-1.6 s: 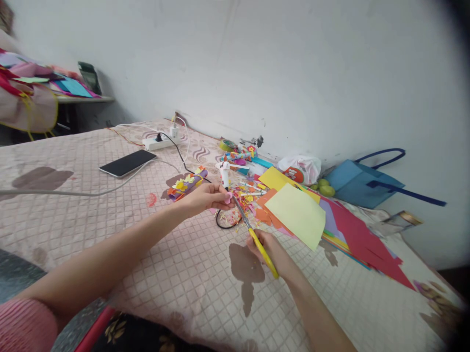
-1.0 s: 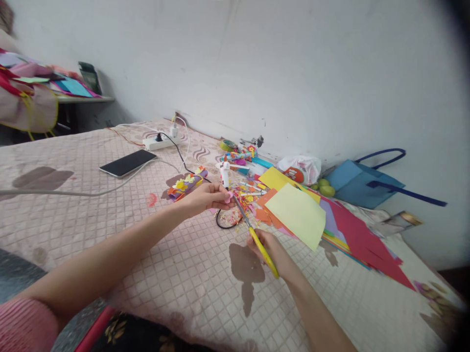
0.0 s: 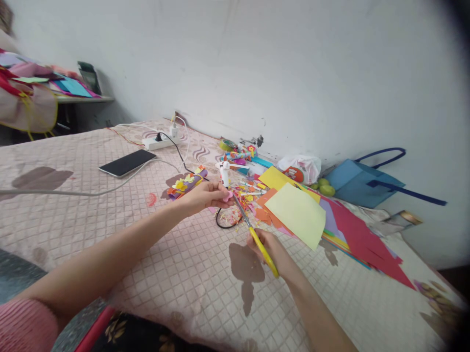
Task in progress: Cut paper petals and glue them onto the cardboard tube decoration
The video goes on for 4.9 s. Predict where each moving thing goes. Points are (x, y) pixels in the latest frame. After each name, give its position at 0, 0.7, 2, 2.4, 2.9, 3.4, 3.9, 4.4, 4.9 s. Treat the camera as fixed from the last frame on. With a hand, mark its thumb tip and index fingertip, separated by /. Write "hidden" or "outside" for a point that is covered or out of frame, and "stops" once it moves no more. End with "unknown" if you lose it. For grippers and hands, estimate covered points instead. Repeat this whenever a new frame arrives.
yellow-handled scissors: (256, 238) (256, 238) hidden hidden (252, 219) stops
pink paper flower: (228, 196) (227, 197) (243, 230) (246, 228) (239, 227) (233, 223) (224, 226) stops
left hand: (231, 196)/(227, 197) (230, 198)/(226, 196) (250, 236)/(243, 228) (248, 229)/(245, 230) (243, 221)/(235, 227) (237, 215)/(229, 220) (226, 217)/(227, 219) (190, 184)/(191, 184) (190, 182)/(189, 173)
right hand: (247, 241)/(253, 248) (247, 240)/(253, 248) (247, 226)/(248, 236) (251, 224)/(250, 232) (249, 225)/(247, 235) (247, 231)/(247, 242) (246, 233)/(246, 244) (247, 233)/(247, 246) (251, 231)/(249, 245)

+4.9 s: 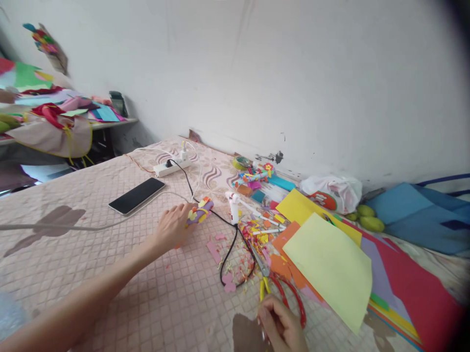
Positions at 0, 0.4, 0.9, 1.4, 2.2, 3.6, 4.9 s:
pink paper flower: (229, 283) (229, 283) (229, 283) (229, 283) (230, 281) (222, 263) (214, 235)
flower-decorated cardboard tube: (195, 214) (189, 219) (184, 226) (186, 228) (188, 214) stops
left hand: (195, 223)/(195, 210) (191, 219)/(189, 211) (187, 223)/(186, 217) (183, 222)/(183, 220) (175, 234)/(176, 231) (210, 263)/(219, 259) (208, 229)/(209, 235)
right hand: (262, 308)/(260, 325) (258, 307)/(258, 324) (257, 305)/(257, 320) (257, 304)/(257, 318) (236, 266)/(233, 270) (227, 258)/(228, 263) (229, 233)/(226, 239)

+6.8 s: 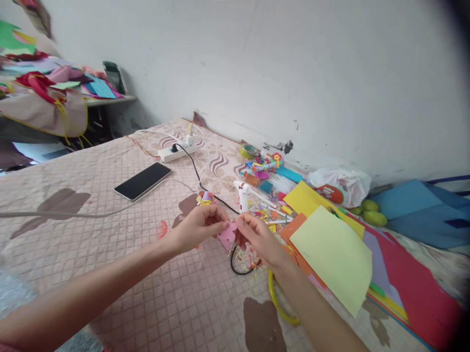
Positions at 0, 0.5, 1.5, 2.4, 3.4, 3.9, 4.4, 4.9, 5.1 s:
pink paper flower: (231, 229) (228, 230) (189, 212) (188, 222) (188, 225) (188, 224) (189, 213) (199, 215) (200, 216)
white hot glue gun: (243, 195) (243, 195) (265, 204) (243, 218) (240, 225) (243, 228) (249, 228) (256, 228) (257, 228)
left hand: (231, 225)/(228, 226) (223, 230)/(224, 232) (187, 213)/(190, 214) (181, 222)/(185, 223) (184, 225)/(187, 226) (186, 225)/(190, 226) (188, 214)/(189, 216) (197, 215)/(186, 219) (197, 216)/(186, 219)
right hand: (233, 225)/(233, 233) (231, 232)/(233, 238) (259, 217)/(262, 227) (239, 234)/(245, 250) (238, 243)/(249, 258) (240, 246)/(248, 261) (247, 244)/(254, 261) (253, 245)/(262, 262) (255, 244)/(265, 261)

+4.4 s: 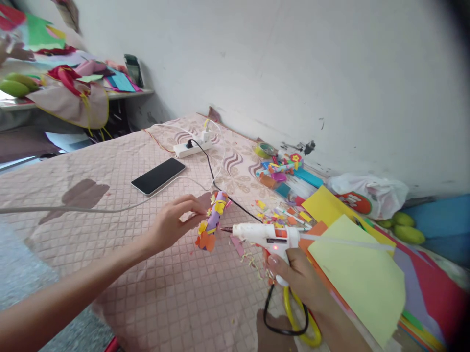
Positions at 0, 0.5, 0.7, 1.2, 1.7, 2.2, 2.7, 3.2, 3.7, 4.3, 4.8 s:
pink paper flower: (244, 229) (244, 229) (244, 229) (244, 229) (244, 229) (244, 229) (248, 226) (259, 246) (272, 258) stops
white hot glue gun: (270, 238) (278, 239) (281, 238) (282, 238) (292, 237) (308, 242) (316, 241) (314, 235) (301, 234) (306, 237) (307, 236)
left hand: (204, 216)/(205, 218) (212, 215)/(201, 219) (211, 217)/(200, 219) (213, 210)/(206, 203) (213, 208)/(207, 203) (242, 253)/(239, 256) (240, 235)/(246, 234) (256, 249)/(261, 245) (265, 264)/(271, 264) (278, 258)/(272, 250) (279, 262)/(270, 254)
right hand: (267, 255)/(273, 274) (274, 256)/(281, 275) (276, 255)/(285, 275) (276, 256)/(285, 276) (286, 252)/(287, 271) (299, 252)/(293, 263) (303, 252)/(293, 259) (291, 249)/(292, 250) (277, 254)/(280, 247) (285, 252)/(285, 250) (281, 253)/(284, 247)

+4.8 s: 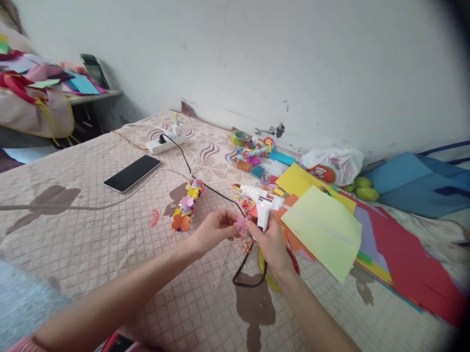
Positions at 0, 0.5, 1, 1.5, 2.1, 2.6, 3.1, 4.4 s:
pink paper flower: (242, 224) (238, 220) (217, 211) (206, 212) (206, 213) (204, 213) (186, 190) (185, 197)
white hot glue gun: (262, 200) (261, 201) (270, 202) (262, 221) (259, 224) (258, 224) (241, 174) (223, 175)
left hand: (244, 227)/(239, 224) (241, 223)/(236, 223) (220, 211)/(217, 212) (201, 214)/(204, 215) (203, 214)/(205, 216) (201, 214)/(204, 214) (186, 192)/(182, 192) (185, 193)/(180, 198)
right hand: (248, 221)/(252, 216) (246, 221)/(248, 216) (265, 216)/(261, 231) (260, 237)/(261, 262) (257, 238)/(260, 261) (256, 239)/(259, 260) (236, 181)/(238, 186) (195, 198)/(197, 203)

